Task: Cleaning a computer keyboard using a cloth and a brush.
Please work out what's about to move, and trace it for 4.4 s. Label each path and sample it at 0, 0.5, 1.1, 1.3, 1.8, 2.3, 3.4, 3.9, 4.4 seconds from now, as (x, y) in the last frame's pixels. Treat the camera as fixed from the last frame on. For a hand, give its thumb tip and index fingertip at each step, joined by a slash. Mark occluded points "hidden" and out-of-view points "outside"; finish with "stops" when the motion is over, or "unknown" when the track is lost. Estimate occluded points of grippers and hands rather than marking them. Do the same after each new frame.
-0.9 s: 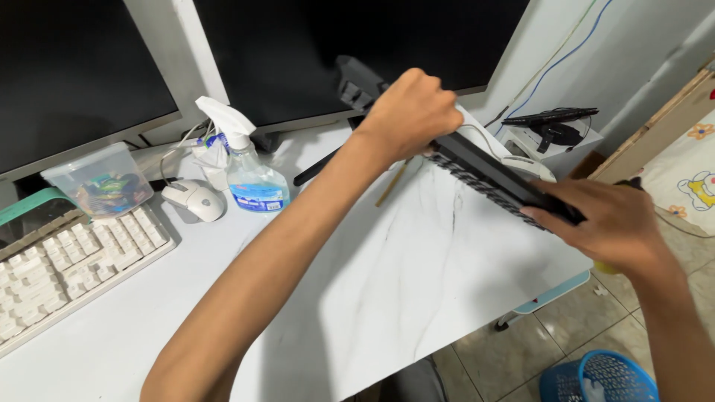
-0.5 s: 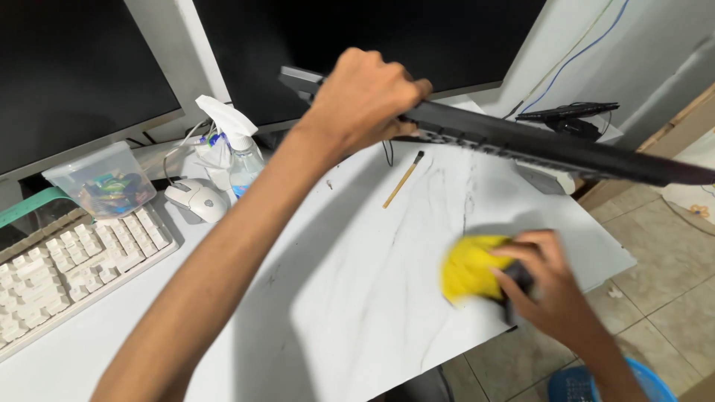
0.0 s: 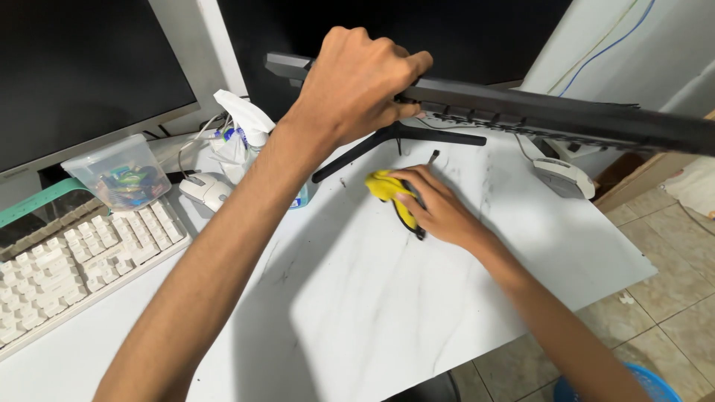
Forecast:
black keyboard: (508, 111) (488, 107) (486, 136) (483, 148) (462, 163) (436, 153) (451, 146) (445, 140) (436, 141)
yellow cleaning cloth: (397, 198) (372, 155) (294, 251) (289, 328) (288, 338) (525, 259) (370, 297) (606, 307) (398, 271)
small wooden-handled brush: (428, 165) (434, 163) (362, 227) (320, 274) (319, 262) (475, 256) (477, 242) stops
left hand: (419, 119)/(409, 68) (416, 117)/(406, 69) (419, 135)/(411, 92) (403, 147)/(390, 104) (391, 162)/(375, 119) (375, 156)/(362, 111) (365, 159)/(345, 122) (368, 158)/(344, 124) (367, 163)/(345, 130)
right hand: (403, 197)/(397, 175) (365, 160)/(370, 152) (288, 266)/(286, 253) (269, 327)/(249, 301) (290, 292)/(275, 283) (522, 233)/(528, 216) (336, 297)/(337, 270) (611, 280)/(600, 283) (370, 254)/(377, 237)

